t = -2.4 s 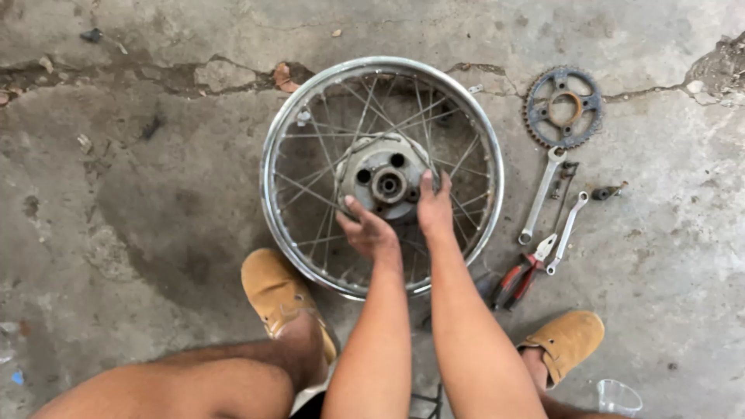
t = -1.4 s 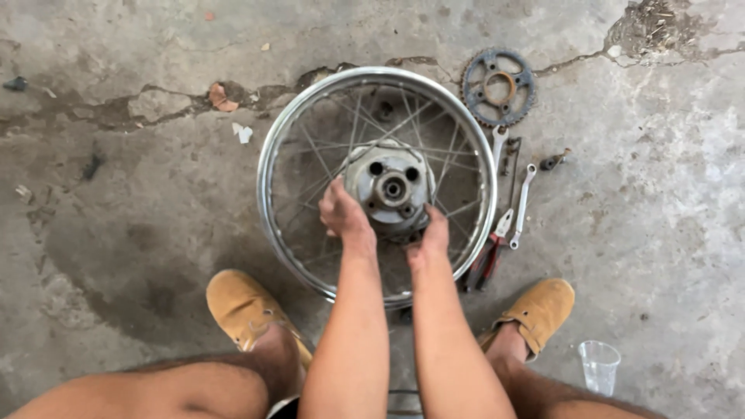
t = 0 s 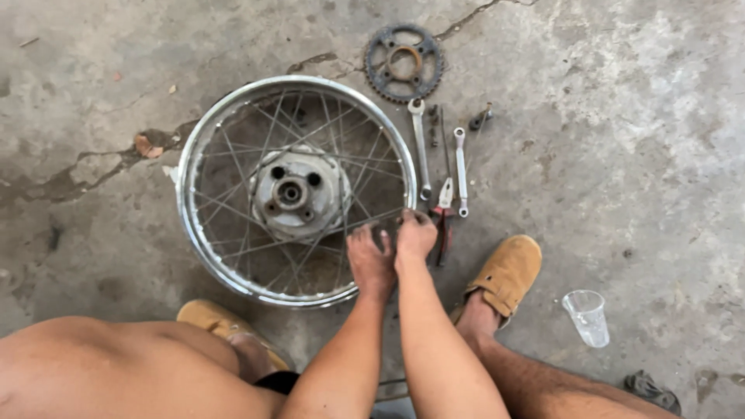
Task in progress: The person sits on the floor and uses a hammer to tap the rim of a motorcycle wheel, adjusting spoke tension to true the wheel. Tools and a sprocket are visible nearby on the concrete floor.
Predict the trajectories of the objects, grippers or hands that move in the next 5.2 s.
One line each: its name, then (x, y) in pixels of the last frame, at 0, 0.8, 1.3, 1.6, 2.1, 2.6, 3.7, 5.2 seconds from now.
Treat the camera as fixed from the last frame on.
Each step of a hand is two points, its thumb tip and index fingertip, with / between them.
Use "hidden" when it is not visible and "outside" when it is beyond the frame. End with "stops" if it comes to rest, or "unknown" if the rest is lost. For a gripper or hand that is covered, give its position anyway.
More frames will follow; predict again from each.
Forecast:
thin metal rod: (445, 142) (445, 142) (445, 142) (445, 142) (445, 142) (406, 141) (328, 218) (301, 263)
left hand: (386, 234)/(372, 227) (316, 246)/(295, 254) (385, 215)/(382, 209) (403, 177)/(404, 176) (399, 160)/(394, 162) (408, 154)/(405, 159) (341, 245)/(351, 244) (309, 280)/(320, 283)
right hand: (406, 211)/(405, 212) (391, 214)/(395, 212) (434, 202)/(434, 204) (435, 178)/(445, 183) (423, 169)/(434, 171) (443, 161)/(440, 164) (358, 206)/(364, 206) (345, 241)/(344, 258)

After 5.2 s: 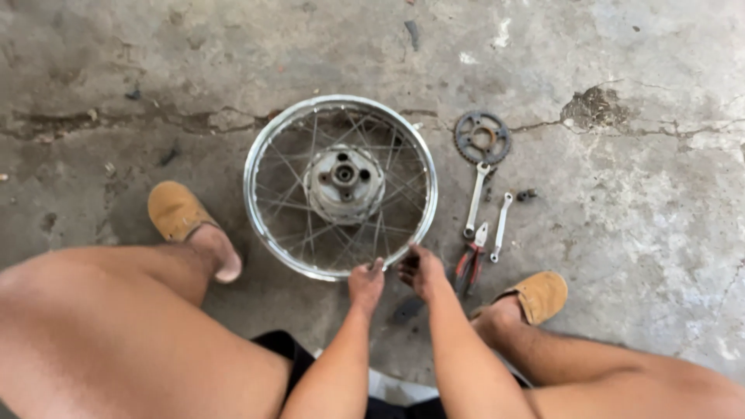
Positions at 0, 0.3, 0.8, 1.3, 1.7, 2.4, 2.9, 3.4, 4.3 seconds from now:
thin metal rod: (376, 247) (375, 224) (392, 211) (404, 215) (410, 216) (394, 213) (386, 212) (385, 204) (385, 204)
left hand: (378, 262)/(377, 275) (382, 244)/(387, 254) (405, 246)/(405, 253) (408, 252)/(410, 255) (404, 254)/(405, 255) (394, 252)/(393, 255) (392, 249)/(393, 251) (392, 240)/(396, 245) (381, 249)/(383, 263)
right hand: (413, 246)/(409, 257) (428, 264)/(438, 258) (417, 298)/(417, 287) (425, 302)/(423, 293) (430, 291)/(424, 286) (421, 263)/(415, 261) (420, 268)/(419, 260) (414, 269)/(418, 263) (412, 274)/(415, 274)

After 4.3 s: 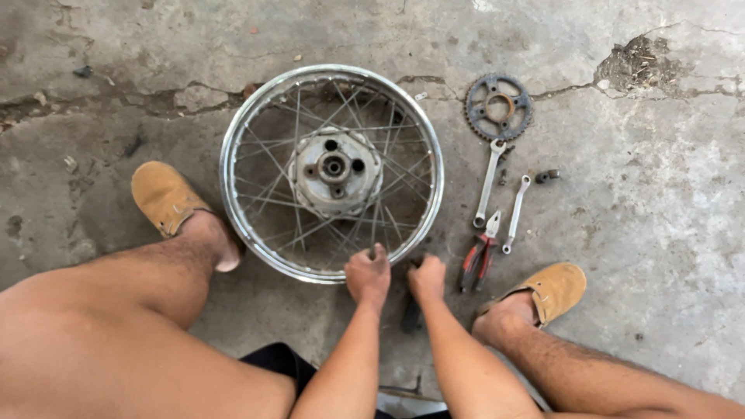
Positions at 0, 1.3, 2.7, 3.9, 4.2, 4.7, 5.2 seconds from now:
thin metal rod: (375, 227) (374, 217) (377, 202) (379, 212) (376, 214) (365, 214) (373, 214)
left hand: (377, 248)/(379, 261) (381, 231)/(379, 228) (386, 217)/(383, 221) (380, 227)/(378, 218) (375, 228)/(374, 221) (369, 227)/(368, 223) (372, 237)/(371, 227)
right hand: (412, 266)/(416, 266) (402, 272)/(409, 267) (419, 239)/(418, 247) (395, 217)/(408, 205) (396, 217)/(405, 204) (384, 201)/(399, 204) (388, 199)/(395, 203)

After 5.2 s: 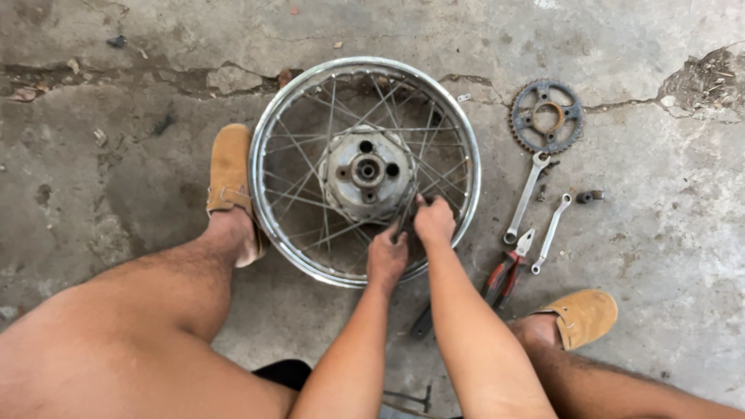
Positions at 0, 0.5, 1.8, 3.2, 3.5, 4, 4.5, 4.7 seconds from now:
thin metal rod: (406, 214) (403, 209) (404, 218) (382, 231) (397, 237) (412, 238) hidden hidden
thin wire spoke: hidden hidden hidden (459, 234) (475, 232) hidden hidden hidden
left hand: (403, 237)/(402, 227) (402, 234)/(398, 224) (397, 232)/(397, 237) (394, 252)/(394, 250) (404, 243)/(405, 239) (421, 242)/(417, 240) (406, 270)/(396, 275) (416, 280)/(406, 285)
right hand: (420, 199)/(427, 203) (418, 206)/(420, 209) (419, 221)/(422, 225) (444, 254)/(441, 252) (453, 255)/(455, 258) (437, 243)/(440, 254) stops

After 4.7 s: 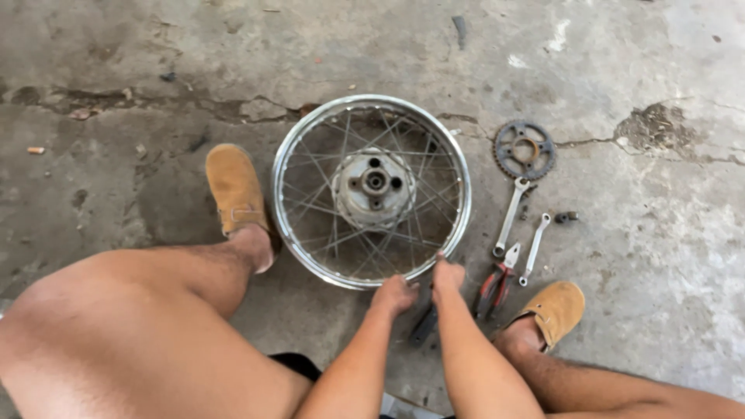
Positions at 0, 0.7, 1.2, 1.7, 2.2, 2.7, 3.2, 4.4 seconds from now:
thin wire spoke: hidden (468, 215) (477, 204) (471, 241) (474, 261) (455, 258) (439, 263) (440, 257)
left hand: (417, 288)/(407, 295) (380, 246)/(369, 239) (374, 238)/(369, 236) (389, 236)/(387, 235) (424, 248)/(421, 240) (431, 250)/(429, 242) (435, 250)/(421, 240) (418, 236)/(418, 232)
right hand: (434, 252)/(441, 269) (465, 226)/(464, 228) (472, 228)/(475, 229) (477, 260)/(475, 259) (492, 287)/(495, 287) (474, 273)/(472, 271) (448, 265)/(450, 260) (463, 255)/(467, 250)

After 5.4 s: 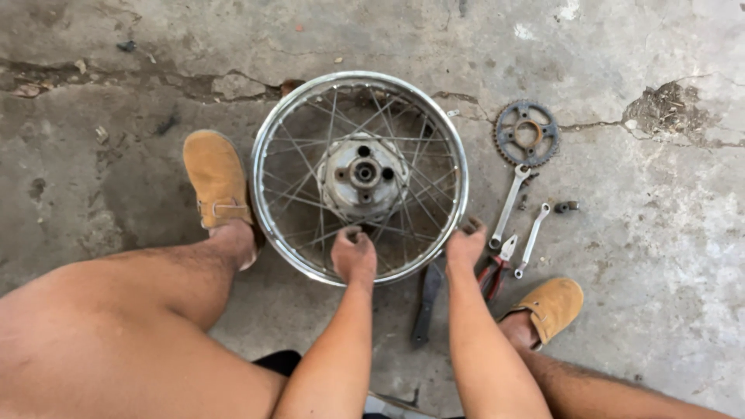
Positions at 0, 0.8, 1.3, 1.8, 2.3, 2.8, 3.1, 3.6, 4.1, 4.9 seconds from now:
thin wire spoke: (410, 235) (401, 225) (411, 225) (422, 229) (421, 231) (405, 228) (388, 226) (392, 228) (403, 225) (402, 226)
left hand: (359, 235)/(359, 231) (366, 236)/(367, 235) (388, 232)/(387, 228) (393, 234)/(388, 229) (397, 234)/(388, 230) (390, 234)/(388, 230) (369, 232)/(369, 231) (355, 232)/(360, 229) (382, 250)/(381, 218) (373, 251)/(367, 226)
right hand: (456, 229)/(470, 218) (430, 204)/(441, 202) (431, 204)/(436, 205) (464, 201)/(464, 201) (450, 223)/(449, 217) (427, 217)/(429, 212) (401, 231)/(404, 224) (419, 217)/(417, 218) (421, 212)/(421, 213) (427, 224)/(441, 210)

